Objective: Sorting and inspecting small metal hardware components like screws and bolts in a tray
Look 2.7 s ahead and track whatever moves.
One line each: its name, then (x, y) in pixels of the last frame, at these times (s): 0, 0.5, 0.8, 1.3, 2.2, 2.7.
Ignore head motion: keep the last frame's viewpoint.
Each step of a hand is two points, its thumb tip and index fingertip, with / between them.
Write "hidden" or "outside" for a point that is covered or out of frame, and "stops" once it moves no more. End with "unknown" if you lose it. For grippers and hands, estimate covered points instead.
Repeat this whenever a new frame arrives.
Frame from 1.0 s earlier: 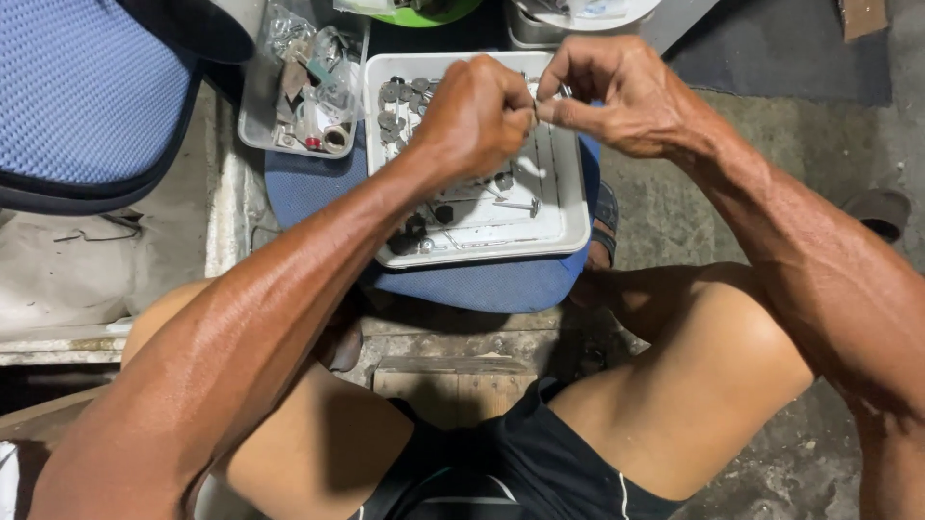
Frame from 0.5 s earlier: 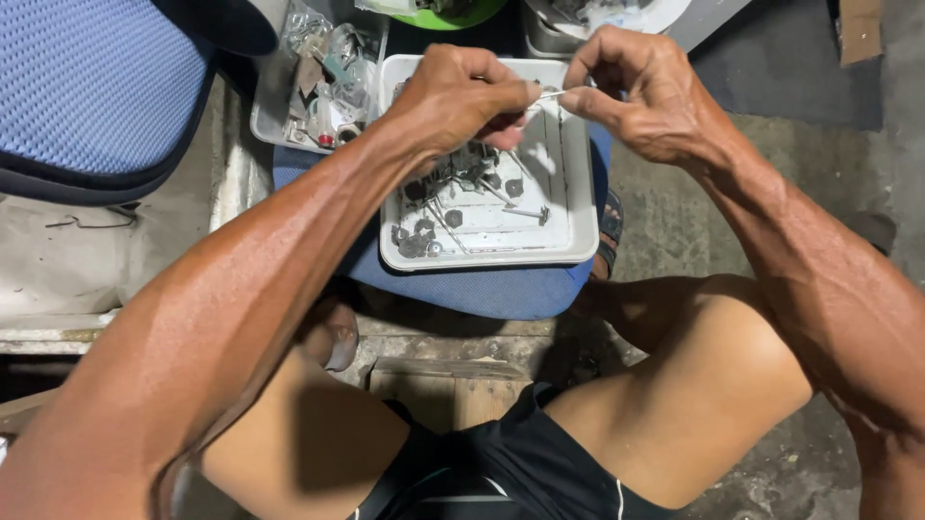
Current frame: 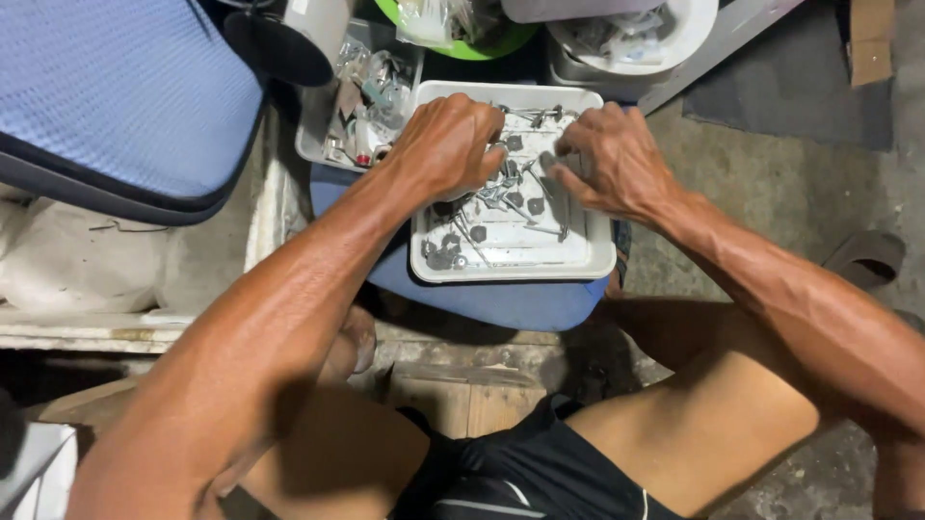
thin metal pin with disc head: (549, 163) (525, 157) (569, 123) (561, 142) (559, 163) (566, 179)
left hand: (488, 156)/(485, 153) (503, 157)/(506, 115) (550, 125)/(557, 95) (550, 153)/(553, 125) (544, 168)/(544, 166) (508, 168)/(507, 157)
right hand: (563, 171)/(571, 158) (543, 165)/(543, 152) (585, 130)/(580, 123) (575, 149)/(578, 144) (562, 169)/(565, 134) (569, 196)/(562, 170)

